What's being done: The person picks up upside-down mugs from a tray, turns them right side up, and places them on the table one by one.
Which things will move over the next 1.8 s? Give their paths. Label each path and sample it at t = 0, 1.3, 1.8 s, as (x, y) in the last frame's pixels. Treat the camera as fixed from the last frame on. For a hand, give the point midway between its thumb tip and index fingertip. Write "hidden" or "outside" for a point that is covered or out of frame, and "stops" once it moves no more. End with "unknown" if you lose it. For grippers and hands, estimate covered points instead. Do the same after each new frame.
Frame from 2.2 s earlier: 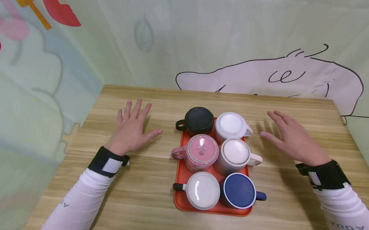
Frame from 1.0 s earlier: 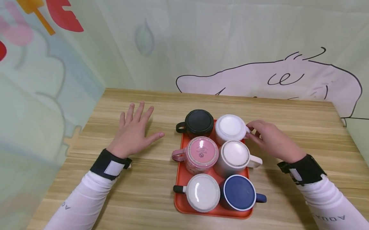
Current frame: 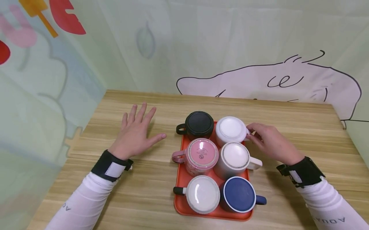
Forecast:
small smooth white mug: (231, 131) (235, 110) (231, 96)
right hand: (236, 135) (242, 117) (238, 107)

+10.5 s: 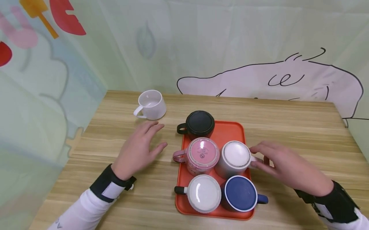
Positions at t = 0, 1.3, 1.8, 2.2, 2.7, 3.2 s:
tall ribbed white mug: (234, 159) (241, 151) (246, 132) (246, 112) (239, 97) (231, 85)
left hand: (158, 134) (164, 133) (170, 128) (179, 124) (192, 118) (204, 119)
right hand: (241, 160) (250, 154) (259, 139) (256, 125) (244, 113) (229, 111)

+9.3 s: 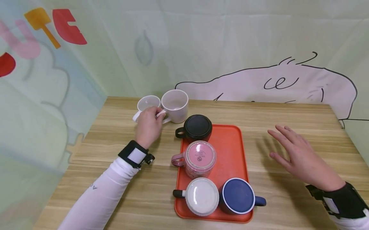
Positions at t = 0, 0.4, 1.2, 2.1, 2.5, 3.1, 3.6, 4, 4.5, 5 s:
left hand: (158, 113) (158, 113) (156, 111) (153, 116) (153, 122) (152, 133) (152, 141) (151, 146) (152, 149) (152, 149)
right hand: (260, 143) (260, 144) (261, 145) (259, 146) (258, 153) (255, 170) (250, 188) (249, 197) (246, 205) (245, 202)

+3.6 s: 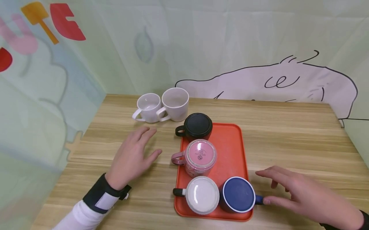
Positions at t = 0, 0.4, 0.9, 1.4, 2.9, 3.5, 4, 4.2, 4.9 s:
dark blue mug: (238, 194) (238, 194) (238, 194) (238, 194) (248, 155) (248, 122) (235, 109) (231, 105) (228, 96)
left hand: (152, 140) (151, 144) (152, 147) (152, 147) (162, 138) (175, 132) (187, 126) (193, 125) (207, 121)
right hand: (251, 187) (249, 196) (246, 203) (245, 200) (261, 165) (255, 137) (237, 125) (231, 124) (220, 119)

